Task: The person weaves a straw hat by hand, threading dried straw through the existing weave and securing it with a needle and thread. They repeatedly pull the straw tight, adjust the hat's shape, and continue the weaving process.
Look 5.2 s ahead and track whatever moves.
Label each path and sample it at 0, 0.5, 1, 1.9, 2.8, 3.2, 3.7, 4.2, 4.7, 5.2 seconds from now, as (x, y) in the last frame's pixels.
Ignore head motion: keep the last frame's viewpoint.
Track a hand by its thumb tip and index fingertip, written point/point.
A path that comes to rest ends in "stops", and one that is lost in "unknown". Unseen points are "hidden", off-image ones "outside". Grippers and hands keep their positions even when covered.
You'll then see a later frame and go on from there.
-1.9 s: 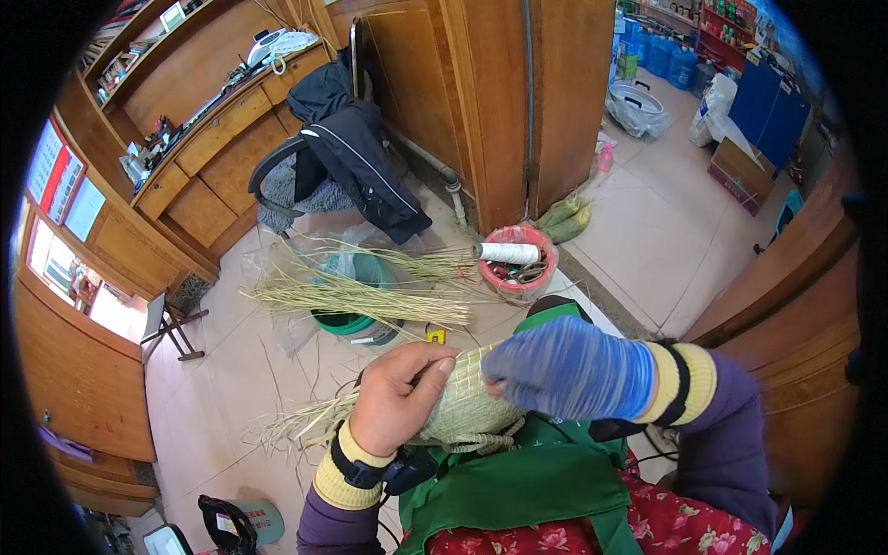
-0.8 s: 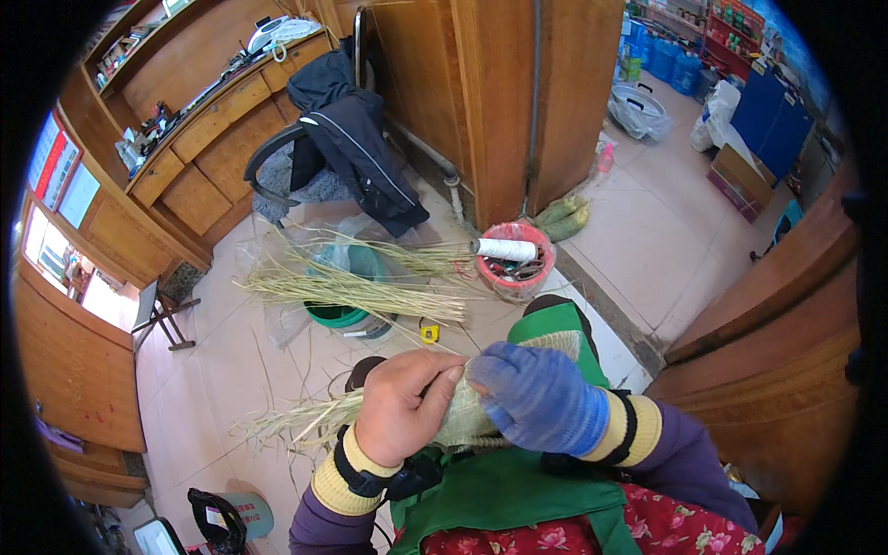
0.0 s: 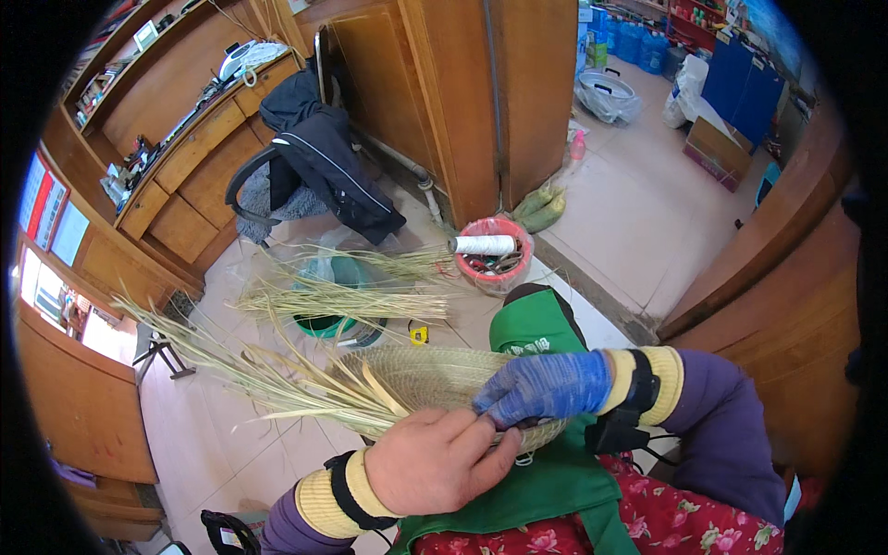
woven straw hat: (447, 386) (480, 420) (473, 399) (463, 363) (450, 370) (452, 378) (455, 375) (461, 370) (447, 383) (439, 383)
needle with white thread: (476, 273) (494, 230) (444, 378) (433, 279) (403, 277) (415, 321) (390, 295) (438, 252) (463, 336) (450, 346)
left hand: (480, 460)/(509, 436) (430, 434)/(441, 417) (433, 393)/(437, 381) (430, 359)/(427, 339) (422, 347)/(418, 337) (427, 374)/(407, 336) (420, 359)/(418, 347) (419, 349)/(422, 332) stops
right hand: (499, 422)/(479, 422) (531, 202)/(518, 208) (471, 362)/(464, 373) (457, 288)/(442, 302) (392, 255)/(401, 273) (432, 346)/(427, 332) (391, 301)/(396, 315) (458, 270)/(451, 254) (473, 351)/(455, 332) (465, 352)/(452, 353)

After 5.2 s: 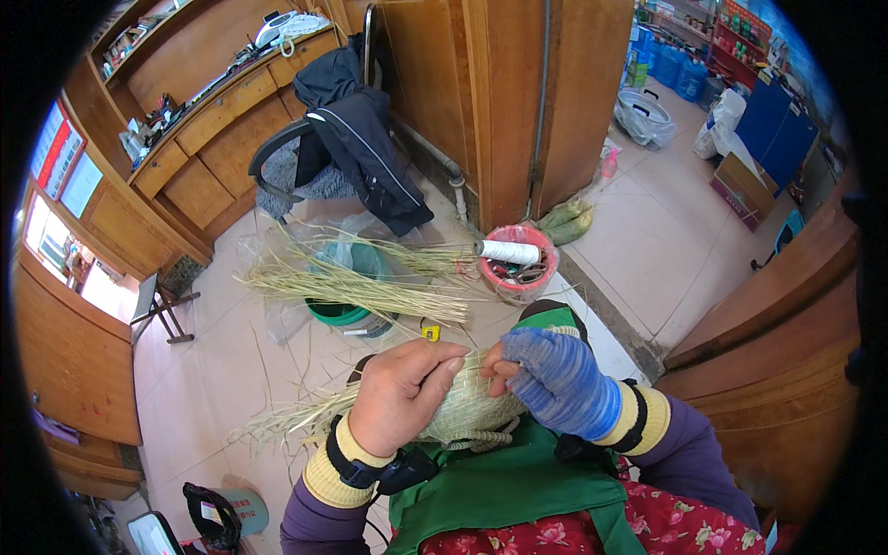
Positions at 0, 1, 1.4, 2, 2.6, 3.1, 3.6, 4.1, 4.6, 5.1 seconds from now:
woven straw hat: (472, 400) (479, 406) (521, 441) (505, 414) (493, 393) (480, 396) (486, 404) (496, 402) (482, 406) (475, 406)
needle with white thread: (488, 364) (519, 260) (529, 220) (456, 374) (473, 317) (439, 320) (434, 314) (491, 276) (514, 351) (488, 368)
left hand: (452, 369)/(459, 352) (509, 482)/(544, 457) (478, 440)/(492, 424) (457, 408)/(468, 392) (456, 376)/(458, 364) (449, 384)/(440, 360) (455, 385)/(453, 373) (461, 382)/(464, 363) (457, 376)/(462, 359) (455, 374)/(460, 356)
right hand: (504, 372)/(489, 371) (536, 438)/(510, 429) (558, 238)/(530, 242) (515, 340)/(492, 344) (462, 293)/(460, 314) (436, 329)/(439, 329) (441, 315)/(438, 324) (518, 297)/(496, 269) (515, 379)/(505, 362) (510, 379)/(494, 360)

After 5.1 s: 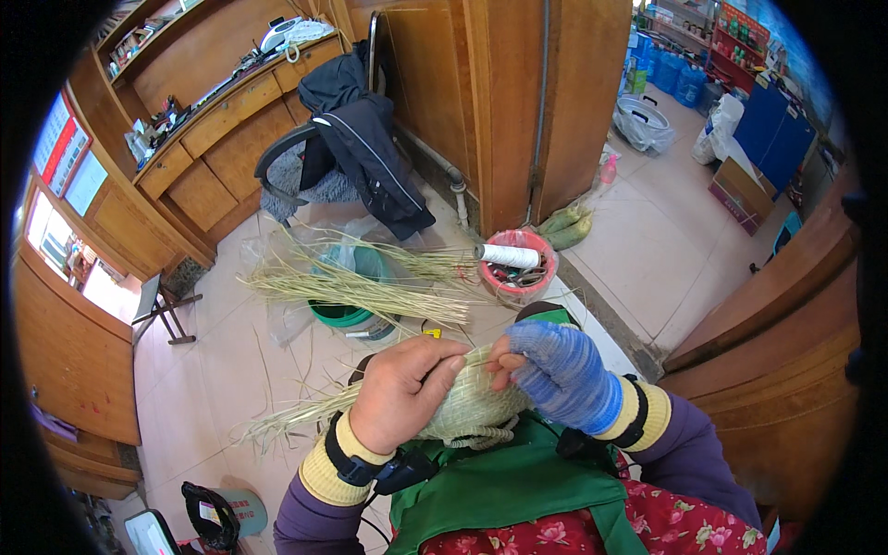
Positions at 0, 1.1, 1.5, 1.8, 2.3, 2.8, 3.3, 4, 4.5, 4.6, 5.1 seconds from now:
woven straw hat: (476, 397) (480, 412) (521, 440) (494, 422) (504, 404) (499, 399) (486, 404) (474, 411) (447, 358) (463, 354) (465, 364)
needle with white thread: (488, 359) (506, 273) (511, 244) (672, 273) (469, 373) (472, 316) (435, 305) (446, 365) (495, 374) (505, 394) (552, 395)
left hand: (456, 366)/(461, 349) (512, 483)/(551, 457) (483, 436)/(497, 417) (443, 409)/(454, 392) (452, 391)/(461, 379) (457, 374)/(457, 362) (457, 382)/(451, 360) (445, 403)/(427, 373) (461, 446)/(455, 428) (465, 454)/(464, 438) (465, 449)/(458, 443)
right hand: (509, 370)/(494, 352) (541, 450)/(506, 449) (543, 246)/(523, 257) (660, 204)/(657, 216) (486, 378)/(469, 376) (480, 310)/(477, 320) (428, 308)/(440, 319) (444, 390)/(460, 367) (523, 368)/(514, 386) (521, 387)/(516, 406) (570, 392)/(563, 406)

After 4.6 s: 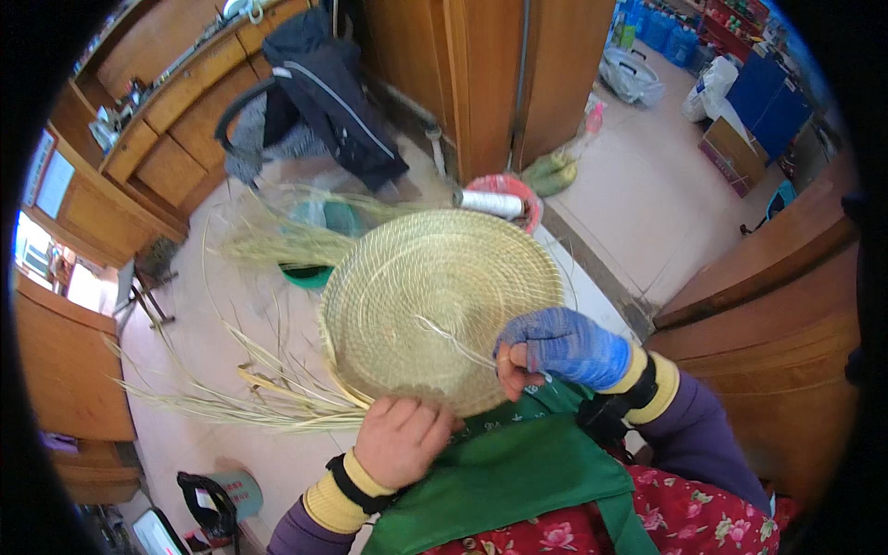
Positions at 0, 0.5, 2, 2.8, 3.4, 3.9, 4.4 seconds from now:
needle with white thread: (491, 361) (545, 359) (528, 385) (528, 383) (510, 364) stops
left hand: (450, 427)/(447, 410) (450, 417)/(443, 411) (472, 417)/(473, 415) (474, 395)/(467, 394) (460, 380)/(459, 374) (481, 401)/(485, 393) (477, 401)/(480, 394)
right hand: (510, 353)/(504, 374) (566, 355)/(557, 369) (543, 401)/(534, 390) (541, 404)/(536, 399) (520, 382)/(513, 375) (517, 386)/(513, 378) (513, 389)/(512, 381)

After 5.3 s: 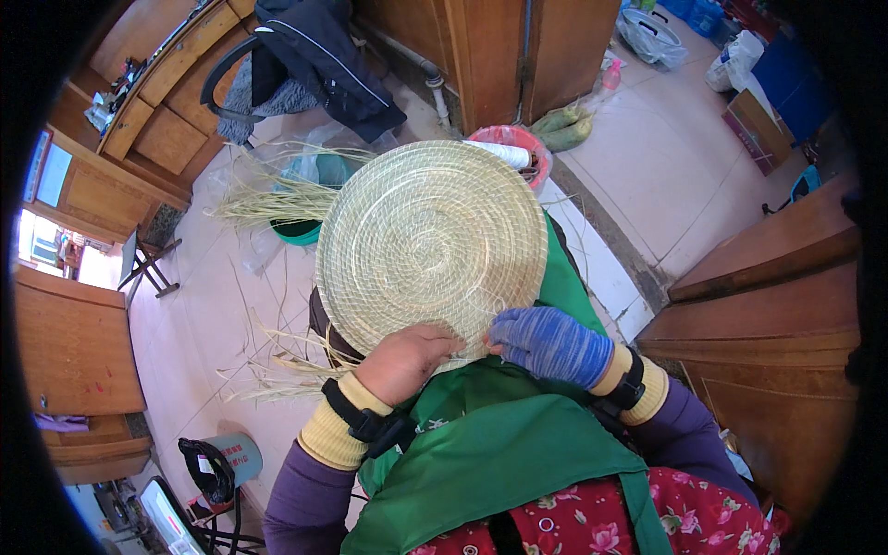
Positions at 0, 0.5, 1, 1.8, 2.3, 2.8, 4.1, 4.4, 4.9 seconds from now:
woven straw hat: (431, 254) (431, 252) (429, 258) (426, 259) (412, 264) (412, 256) (416, 264) stops
needle with white thread: (487, 326) (489, 323) (491, 324) (497, 309) (500, 300) stops
metal scissors: hidden hidden hidden hidden (522, 151) (497, 195) (544, 330) (543, 329) (532, 343)
left hand: (440, 360)/(460, 344) (460, 367)/(461, 359) (447, 349)/(455, 338) (450, 359)/(451, 352) (438, 377)/(439, 372) (458, 374)/(458, 370) (462, 338)/(460, 334) stops
right hand: (497, 353)/(489, 343) (498, 356)/(495, 347) (502, 354)/(498, 344) (483, 337)/(480, 324) (549, 177)/(543, 176) (494, 186)/(498, 182) (564, 361)/(571, 324) (565, 356)/(567, 324) (562, 342)/(549, 326)

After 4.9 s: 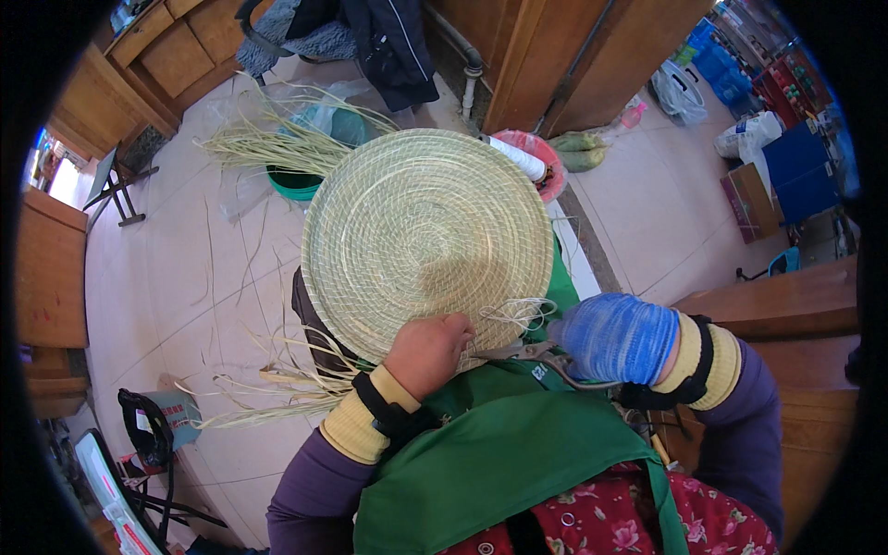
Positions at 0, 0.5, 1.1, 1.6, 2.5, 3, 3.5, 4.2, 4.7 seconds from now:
woven straw hat: (427, 250) (432, 250) (432, 250) (436, 254) (502, 282) (504, 346) (518, 354) (515, 334) (501, 335)
needle with white thread: (522, 314) (522, 314) (522, 314) hidden hidden (558, 217) (583, 266) (567, 245) (474, 217)
metal scissors: (544, 358) (615, 226) (530, 185) hidden hidden hidden hidden hidden hidden
left hand: (469, 338)/(464, 332) (292, 364)/(296, 356) (313, 470)/(331, 447) (419, 415)/(418, 369) (464, 289)/(496, 160) (478, 309)/(461, 292) (469, 324)/(469, 307) (461, 299)/(474, 272) (456, 293)/(466, 265)
right hand: (571, 362)/(559, 344) (620, 240)/(616, 223) (541, 182)/(538, 175) (502, 299)/(499, 293) (563, 175)/(566, 156) (555, 238)/(554, 239) (582, 302)/(557, 289) (573, 261)/(555, 242) (489, 237)/(492, 202)

